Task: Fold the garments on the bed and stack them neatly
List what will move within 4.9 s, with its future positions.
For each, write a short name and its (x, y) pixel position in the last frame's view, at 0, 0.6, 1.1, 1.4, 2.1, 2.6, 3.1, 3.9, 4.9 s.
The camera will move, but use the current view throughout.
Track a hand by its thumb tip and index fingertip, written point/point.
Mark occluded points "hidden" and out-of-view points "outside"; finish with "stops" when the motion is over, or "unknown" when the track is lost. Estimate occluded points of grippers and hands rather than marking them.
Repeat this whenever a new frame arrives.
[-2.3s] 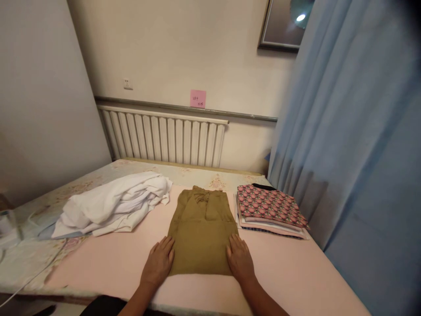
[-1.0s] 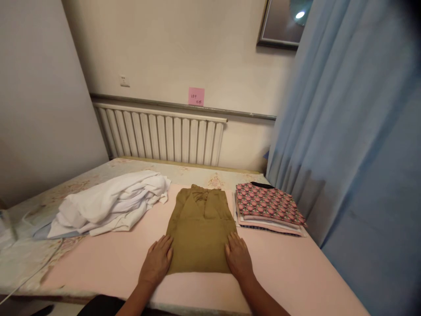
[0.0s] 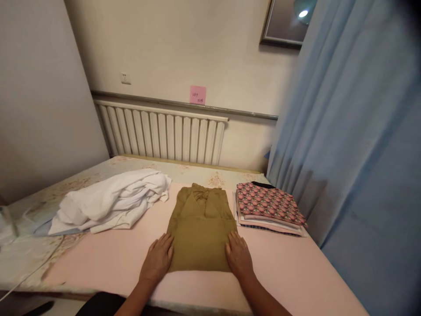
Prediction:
left hand: (171, 247)/(174, 237) (172, 246)/(174, 237) (172, 246)/(173, 236) (172, 247)/(173, 237) (191, 242)/(193, 230) (189, 239)/(190, 227) (185, 239)/(188, 228) stops

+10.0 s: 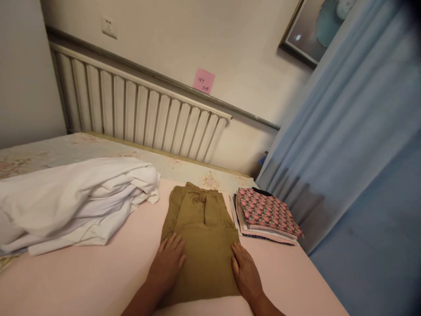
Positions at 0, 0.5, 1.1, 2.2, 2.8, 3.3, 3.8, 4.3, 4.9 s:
left hand: (182, 254)/(185, 241) (182, 255)/(185, 241) (181, 255)/(184, 241) (179, 265)/(179, 249) (178, 266)/(179, 249) stops

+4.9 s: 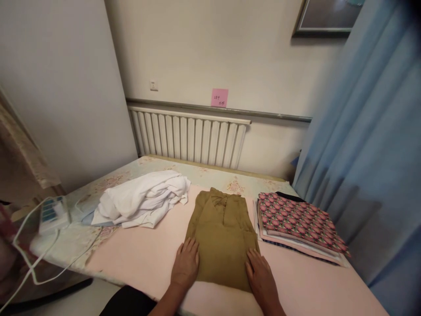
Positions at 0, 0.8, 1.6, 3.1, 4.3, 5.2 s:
olive green trousers: (221, 238) (221, 238) (221, 238) (221, 278) (218, 253) (219, 256)
left hand: (195, 252)/(199, 241) (195, 251)/(199, 241) (200, 269)/(203, 252) (174, 279)/(178, 276) unknown
right hand: (248, 263)/(246, 253) (248, 262)/(246, 252) (246, 288)/(238, 268) (299, 311)/(288, 301) (259, 253)/(259, 242) (267, 271)/(264, 259)

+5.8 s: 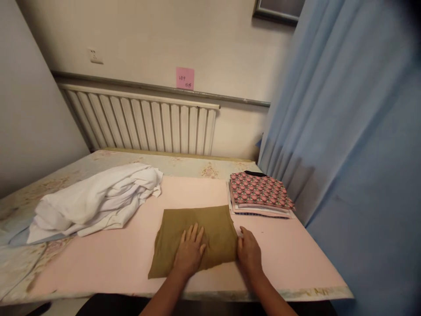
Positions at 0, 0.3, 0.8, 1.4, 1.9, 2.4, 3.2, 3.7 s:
olive green trousers: (196, 239) (196, 239) (196, 239) (196, 239) (196, 239) (197, 230) (196, 227) (196, 226)
left hand: (202, 244)/(203, 229) (199, 244)/(203, 229) (196, 244)/(196, 228) (178, 249)/(177, 234) (181, 273)/(184, 250) (171, 249)/(181, 242) (174, 234)/(176, 236) (194, 241)/(198, 230)
right hand: (240, 237)/(238, 227) (203, 238)/(200, 226) (214, 236)/(212, 224) (220, 237)/(218, 226) (218, 248)/(215, 233) (216, 241)/(209, 243) (213, 230)/(209, 232) (208, 230)/(209, 227)

